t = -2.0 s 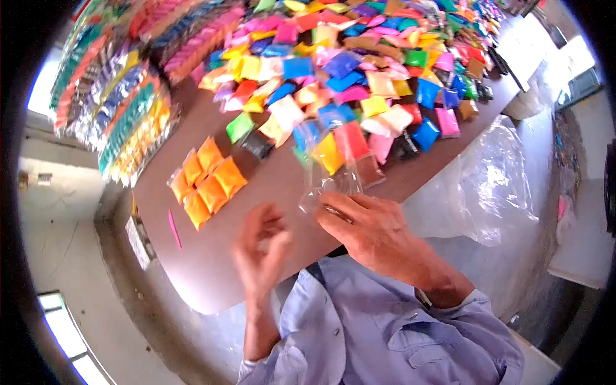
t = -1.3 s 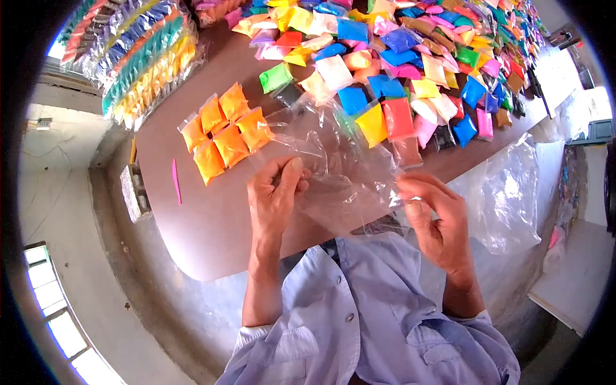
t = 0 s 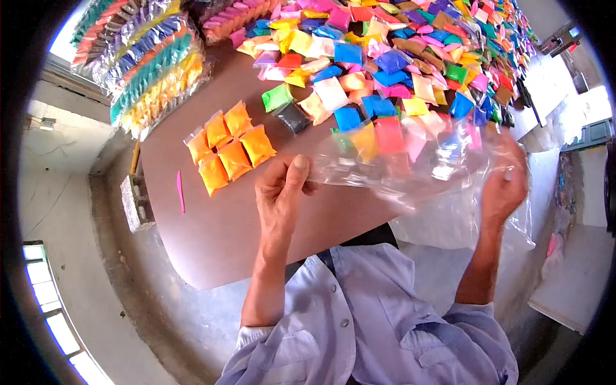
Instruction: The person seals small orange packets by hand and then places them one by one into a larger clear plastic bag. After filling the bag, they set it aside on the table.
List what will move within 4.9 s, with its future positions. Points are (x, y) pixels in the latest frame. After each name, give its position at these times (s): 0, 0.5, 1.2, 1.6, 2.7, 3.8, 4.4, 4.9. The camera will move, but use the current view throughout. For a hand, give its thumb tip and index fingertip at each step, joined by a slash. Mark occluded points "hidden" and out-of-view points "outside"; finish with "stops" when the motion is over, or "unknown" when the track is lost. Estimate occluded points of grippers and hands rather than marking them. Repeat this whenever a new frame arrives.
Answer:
clear plastic bag: (409, 164) (568, 86) (470, 96) (468, 95) (344, 108) (334, 138) (323, 130) (326, 138)
light green packet: (277, 97) (277, 97) (286, 87) (318, 68) stops
yellow packet: (364, 141) (364, 141) (382, 130) (397, 93) (398, 91) (393, 89) (384, 98) (384, 98)
red packet: (389, 136) (389, 136) (403, 129) (413, 95) (414, 93) (412, 97) (402, 122) (402, 122)
left hand: (300, 159)/(312, 167) (340, 175)/(320, 149) (379, 117)/(341, 74) (399, 79)/(364, 39) (407, 185)/(409, 159) (366, 215)/(373, 191) (375, 219)/(380, 176) (375, 216)/(371, 176)
right hand: (503, 151)/(500, 136) (556, 142)/(554, 133) (491, 153)/(485, 146) (491, 156)/(486, 147) (425, 156)/(423, 141) (395, 138)/(394, 122) (371, 199)/(385, 161) (390, 184)/(394, 152)

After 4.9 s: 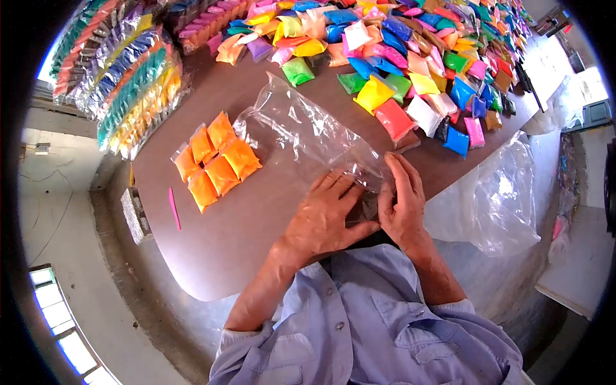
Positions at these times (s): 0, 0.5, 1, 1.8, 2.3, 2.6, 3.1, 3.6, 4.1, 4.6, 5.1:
clear plastic bag: (313, 144) (316, 145) (324, 155) (330, 152) (325, 143) (317, 147) (320, 150) (331, 144) (330, 147) (325, 147) (324, 149)
left hand: (369, 224)/(363, 181) (355, 198)/(364, 177) (326, 135)/(325, 108) (333, 112)/(324, 91) (360, 195)/(372, 167) (357, 209)/(371, 184) (366, 200)/(375, 177) (374, 215)/(382, 205) (372, 218)/(378, 206) (372, 206)/(377, 187) (367, 206)/(380, 184)
right hand: (385, 188)/(387, 155) (386, 183)/(390, 155) (391, 184)/(390, 156) (387, 180)/(390, 156) (376, 179)/(389, 154) (374, 186)/(388, 156) (405, 172)/(401, 157) (401, 168)/(397, 161) (404, 172)/(401, 164) (406, 173)/(403, 165) (412, 171)/(406, 163)

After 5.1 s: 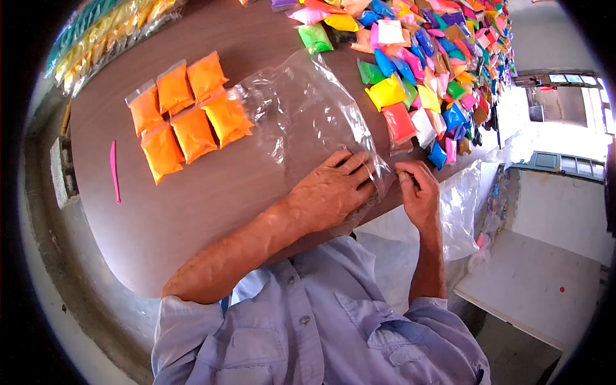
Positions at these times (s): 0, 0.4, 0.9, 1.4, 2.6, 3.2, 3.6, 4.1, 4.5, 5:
clear plastic bag: (318, 130) (319, 130) (322, 128) (319, 129) (318, 134) (324, 151) (320, 152) (316, 153) (313, 149) (314, 155)
left hand: (357, 201)/(374, 181) (360, 199)/(371, 174) (357, 165)/(358, 129) (349, 152)/(349, 130) (358, 152)/(352, 158) (350, 190)/(347, 186) (360, 194)/(356, 179) (335, 160)/(347, 131) (349, 160)/(349, 126) (333, 134)/(336, 110)
right hand: (401, 175)/(398, 166) (395, 180)/(395, 175) (393, 181)/(394, 177) (372, 182)/(394, 160) (391, 168)/(383, 170) (376, 161)/(371, 157) (371, 144)/(362, 140) (344, 180)/(380, 129) (349, 185)/(370, 142) (358, 190)/(365, 152)

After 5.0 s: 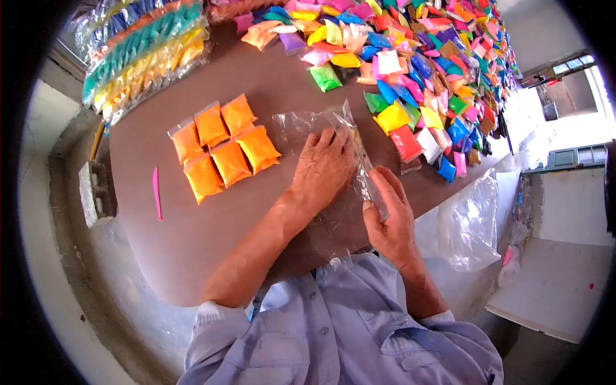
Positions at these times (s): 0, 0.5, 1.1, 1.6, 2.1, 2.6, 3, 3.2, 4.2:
clear plastic bag: (332, 178) (332, 180) (342, 171) (338, 172) (340, 167) (335, 163) (341, 165) stops
small orange packet: (230, 163) (230, 163) (230, 163) (230, 163) (230, 163) (230, 155) (341, 188) (366, 197) (383, 205)
left hand: (348, 159)/(348, 138) (348, 140)/(341, 121) (356, 139)/(347, 110) (344, 142)/(333, 111) (322, 158)/(321, 147) (263, 158)/(248, 138) (343, 196)/(329, 182) (368, 203)/(358, 190) (372, 218)/(381, 202)
right hand: (372, 205)/(375, 171) (373, 218)/(377, 182) (382, 211)/(389, 178) (381, 196)/(391, 171) (386, 192)/(396, 170) (382, 189)/(394, 167) (387, 189)/(395, 168) (393, 188)/(395, 170) (399, 197)/(398, 187)

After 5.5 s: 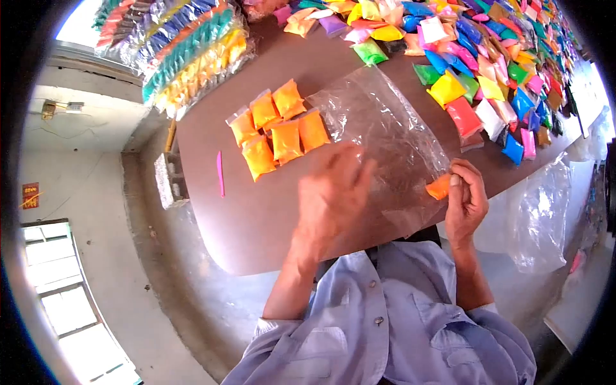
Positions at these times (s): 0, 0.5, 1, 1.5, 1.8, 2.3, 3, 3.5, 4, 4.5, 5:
clear plastic bag: (385, 144) (388, 143) (389, 143) (386, 139) (387, 138) (386, 138) (387, 146) (388, 140) (387, 139) (385, 135) (388, 127)
small orange packet: (258, 154) (261, 143) (398, 174) (436, 176) (440, 175) (441, 174) (432, 176) stops
small orange packet: (312, 131) (312, 131) (312, 131) (312, 131) (312, 131) (312, 131) (316, 129) (326, 152) (400, 158) (432, 164) (434, 162)
left hand: (368, 164)/(359, 150) (292, 139)/(272, 122) (395, 175)/(382, 164) (425, 183)/(422, 166) (433, 188)/(430, 173) (430, 189)/(429, 175) (312, 132)/(302, 120) (323, 153)/(312, 125) (389, 164)/(386, 145) (406, 174)/(415, 159) (409, 173)/(423, 156)
right hand: (455, 177)/(454, 169) (454, 178)/(454, 169) (452, 177)/(453, 169) (453, 174)/(454, 167) (453, 174)/(453, 165) (452, 174)/(452, 165) (451, 173)/(450, 166) (451, 174)/(451, 166) (450, 174)/(451, 167) (451, 174)/(452, 159) (450, 174)/(446, 158)

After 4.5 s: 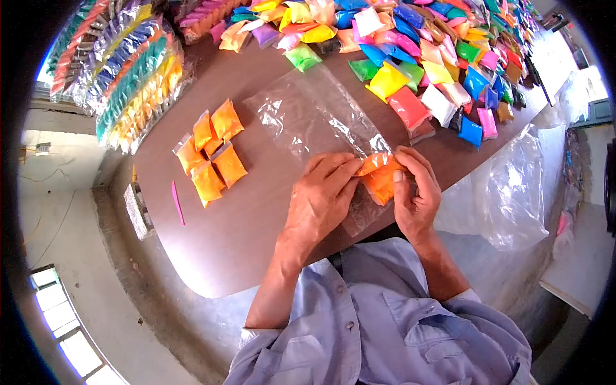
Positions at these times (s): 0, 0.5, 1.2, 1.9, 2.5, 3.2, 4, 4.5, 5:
clear plastic bag: (322, 142) (325, 133) (330, 140) (336, 139) (326, 133) (330, 127) (331, 128) (331, 128) (319, 135)
small orange packet: (377, 164) (380, 162) (370, 166) (374, 163) (369, 165) (372, 163) (372, 166) (374, 165) (366, 170)
small orange packet: (228, 165) (228, 165) (222, 166) (224, 166) (235, 171) (323, 162) (371, 149) (373, 147) (363, 152)
left hand: (351, 179)/(357, 162) (354, 177)/(365, 158) (244, 174)/(231, 167) (249, 172)/(244, 167) (243, 176)/(233, 160) (321, 169)/(302, 160) (345, 164)/(348, 149) (349, 162)/(353, 151) (341, 169)/(345, 155)
right hand: (400, 170)/(399, 155) (398, 171)/(392, 155) (399, 174)/(391, 156) (403, 174)/(395, 157) (400, 175)/(392, 160) (397, 173)/(395, 157) (395, 173)/(393, 156) (395, 172)/(391, 150) (387, 174)/(382, 154)

